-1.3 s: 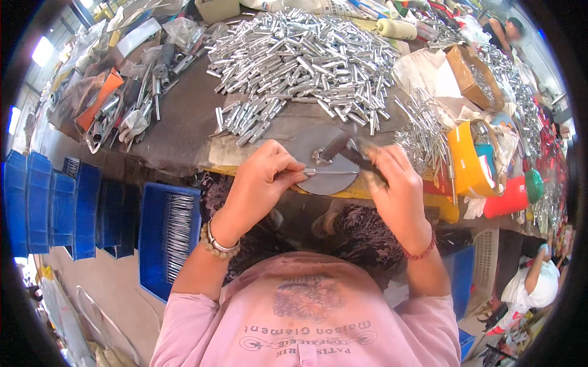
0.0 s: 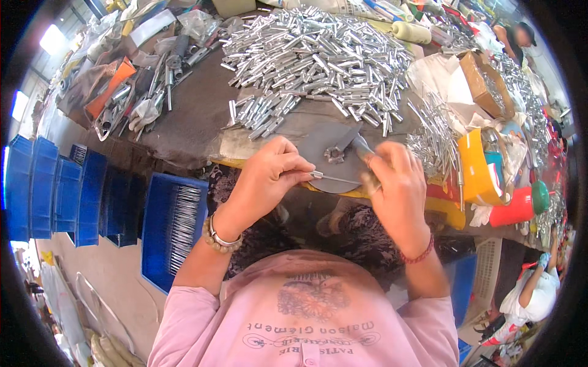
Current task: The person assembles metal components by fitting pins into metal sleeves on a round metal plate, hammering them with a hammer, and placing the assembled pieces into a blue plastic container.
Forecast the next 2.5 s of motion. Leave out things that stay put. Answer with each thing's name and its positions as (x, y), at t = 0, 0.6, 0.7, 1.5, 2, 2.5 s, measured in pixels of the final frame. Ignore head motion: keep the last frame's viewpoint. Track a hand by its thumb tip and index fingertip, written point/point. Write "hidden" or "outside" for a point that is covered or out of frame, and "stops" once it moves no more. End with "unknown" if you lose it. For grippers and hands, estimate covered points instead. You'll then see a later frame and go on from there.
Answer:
metal pin with sleeve: (328, 177) (315, 187) (313, 188) (180, 253) hidden hidden
left hand: (306, 179)/(308, 170) (301, 186)/(292, 159) (301, 187)/(292, 160) (180, 245)/(171, 243) (179, 240)/(171, 243) (162, 207)/(155, 208)
right hand: (368, 176)/(367, 162) (318, 228)/(317, 217) (316, 228)/(314, 218) (369, 163)/(367, 148) (363, 168)/(358, 158) (367, 165)/(363, 161)

